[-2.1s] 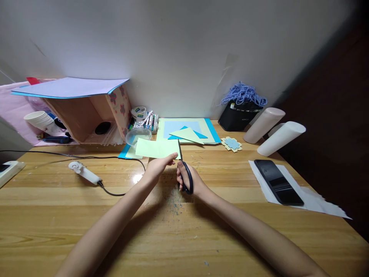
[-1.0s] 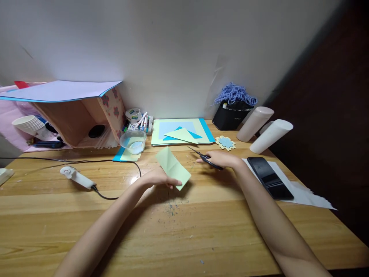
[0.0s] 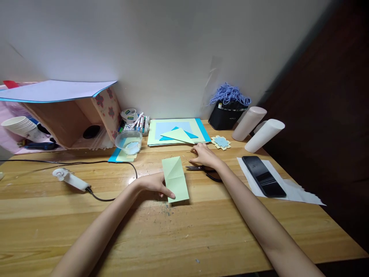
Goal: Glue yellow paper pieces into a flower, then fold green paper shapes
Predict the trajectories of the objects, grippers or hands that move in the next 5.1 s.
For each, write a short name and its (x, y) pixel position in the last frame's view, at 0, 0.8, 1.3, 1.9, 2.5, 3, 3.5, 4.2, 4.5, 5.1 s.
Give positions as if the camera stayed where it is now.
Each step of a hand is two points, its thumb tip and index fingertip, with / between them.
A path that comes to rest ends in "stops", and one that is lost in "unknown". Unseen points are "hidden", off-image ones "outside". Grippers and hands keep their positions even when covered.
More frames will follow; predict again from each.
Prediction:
light green folding paper: (175, 179) (172, 187) (172, 189) (174, 186) (173, 186) (174, 188) (173, 187) (172, 175) (168, 161) (174, 172)
black scissors: (206, 171) (206, 171) (206, 171) (206, 171) (206, 171) (206, 171) (206, 171) (206, 171) (206, 168) (204, 152)
thin green paper sliver: hidden hidden (134, 130) (158, 151) (143, 139) hidden hidden hidden hidden hidden
left hand: (175, 199)/(179, 190) (164, 211)/(174, 198) (165, 208)/(174, 199) (168, 207)/(176, 195) (167, 206)/(175, 196) (167, 208)/(175, 198) (167, 208)/(177, 197) (169, 193)/(171, 192) (168, 173)/(172, 174) (175, 173)/(175, 173)
right hand: (191, 160)/(191, 153) (154, 162)/(154, 162) (135, 134)/(135, 136) (167, 143)/(166, 144) (147, 140)/(147, 141) (151, 141)/(151, 143) unknown

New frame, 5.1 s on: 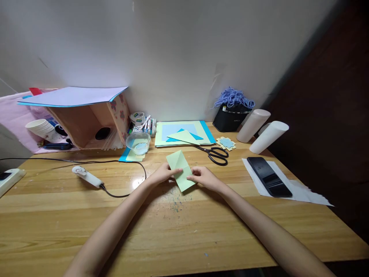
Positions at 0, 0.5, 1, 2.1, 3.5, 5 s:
light green folding paper: (181, 171) (186, 165) (185, 160) (182, 168) stops
left hand: (183, 171)/(182, 172) (182, 166)/(181, 167) (174, 156)/(180, 163) (183, 186)/(184, 184) (173, 175)/(169, 180) (173, 174)/(170, 171)
right hand: (187, 178)/(188, 179) (197, 162)/(198, 164) (199, 163)/(199, 165) (201, 175)/(194, 169) (197, 170)/(200, 173) (197, 170)/(200, 173)

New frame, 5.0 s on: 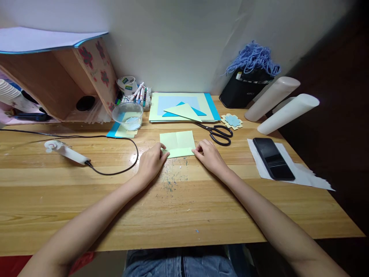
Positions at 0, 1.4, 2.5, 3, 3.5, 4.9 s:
light green folding paper: (178, 144) (176, 144) (177, 144) (176, 144) (177, 145) (186, 159)
left hand: (168, 153)/(165, 150) (169, 168)/(175, 158) (164, 163)/(164, 166) (164, 165)/(164, 167) (166, 159)/(165, 161) (175, 166)/(184, 161)
right hand: (195, 150)/(198, 153) (190, 157)/(185, 159) (192, 157)/(184, 156) (185, 163)/(176, 161) (200, 153)/(198, 158) (191, 150)/(192, 140)

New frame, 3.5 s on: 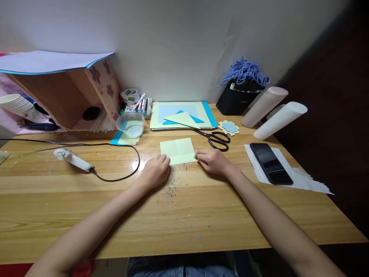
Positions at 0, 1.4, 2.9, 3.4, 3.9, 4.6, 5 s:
light green folding paper: (178, 152) (186, 164) (184, 167) (185, 166) stops
left hand: (167, 165)/(166, 167) (176, 172)/(184, 166) (178, 173)/(183, 160) (181, 176)/(186, 161) (183, 182)/(185, 167) stops
right hand: (200, 159)/(198, 163) (190, 156)/(191, 146) (193, 164)/(187, 164) (193, 165)/(186, 163) (192, 168)/(188, 164) (198, 164)/(203, 170) (196, 160)/(194, 160)

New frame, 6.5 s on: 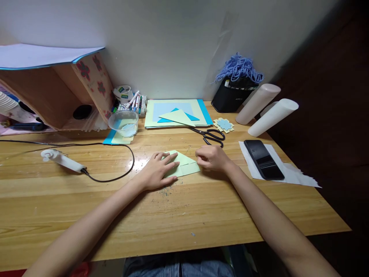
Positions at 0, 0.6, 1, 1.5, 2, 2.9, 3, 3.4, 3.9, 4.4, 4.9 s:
light green folding paper: (183, 164) (174, 167) (172, 166) (168, 164) (170, 165) stops
left hand: (177, 179)/(180, 165) (169, 162)/(162, 154) (164, 159)/(159, 157) (163, 158)/(164, 153) (163, 160)/(171, 153) stops
right hand: (200, 158)/(199, 161) (186, 163)/(180, 162) (185, 163)/(177, 161) (181, 165)/(171, 161) (181, 166)/(172, 161) (178, 165)/(171, 159) (178, 163)/(172, 160) (177, 160)/(171, 154) stops

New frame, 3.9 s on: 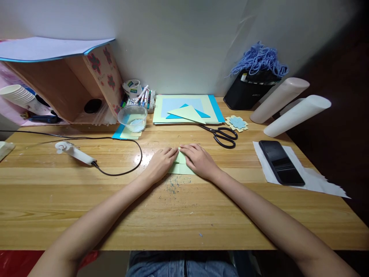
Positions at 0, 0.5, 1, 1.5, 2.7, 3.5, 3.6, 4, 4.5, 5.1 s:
left hand: (174, 160)/(179, 152) (173, 160)/(179, 153) (173, 160)/(179, 152) (173, 161)/(179, 154) (172, 161)/(181, 153) (184, 174)/(181, 155) (185, 176)/(181, 156) (184, 175)/(181, 158) (184, 175)/(181, 158) (181, 170)/(173, 161)

